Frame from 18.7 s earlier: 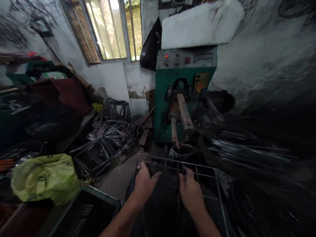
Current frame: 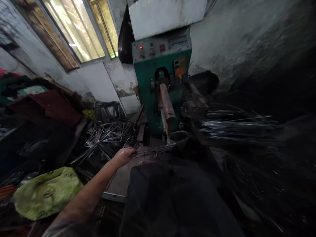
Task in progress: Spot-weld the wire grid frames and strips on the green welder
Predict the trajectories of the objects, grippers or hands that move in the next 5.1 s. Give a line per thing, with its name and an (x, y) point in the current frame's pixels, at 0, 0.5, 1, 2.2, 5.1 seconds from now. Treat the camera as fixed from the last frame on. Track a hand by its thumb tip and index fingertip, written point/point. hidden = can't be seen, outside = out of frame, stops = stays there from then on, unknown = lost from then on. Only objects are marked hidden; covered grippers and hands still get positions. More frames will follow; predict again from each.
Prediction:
wire grid frame: (154, 152) (159, 152) (165, 152) (159, 147) (175, 155)

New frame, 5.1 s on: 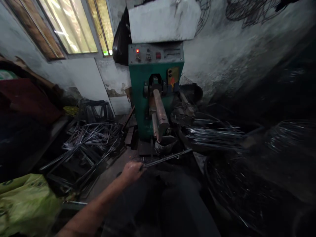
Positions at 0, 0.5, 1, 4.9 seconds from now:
wire grid frame: (163, 160) (167, 155) (166, 150) hidden
left hand: (143, 168)/(140, 170) (149, 165)/(147, 167) (150, 162)/(147, 162) unknown

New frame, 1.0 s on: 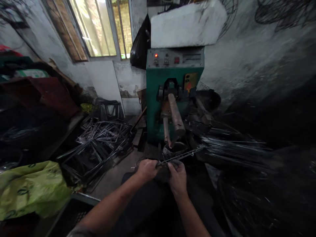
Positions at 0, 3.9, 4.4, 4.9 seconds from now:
wire grid frame: (178, 157) hidden (187, 163) (183, 155)

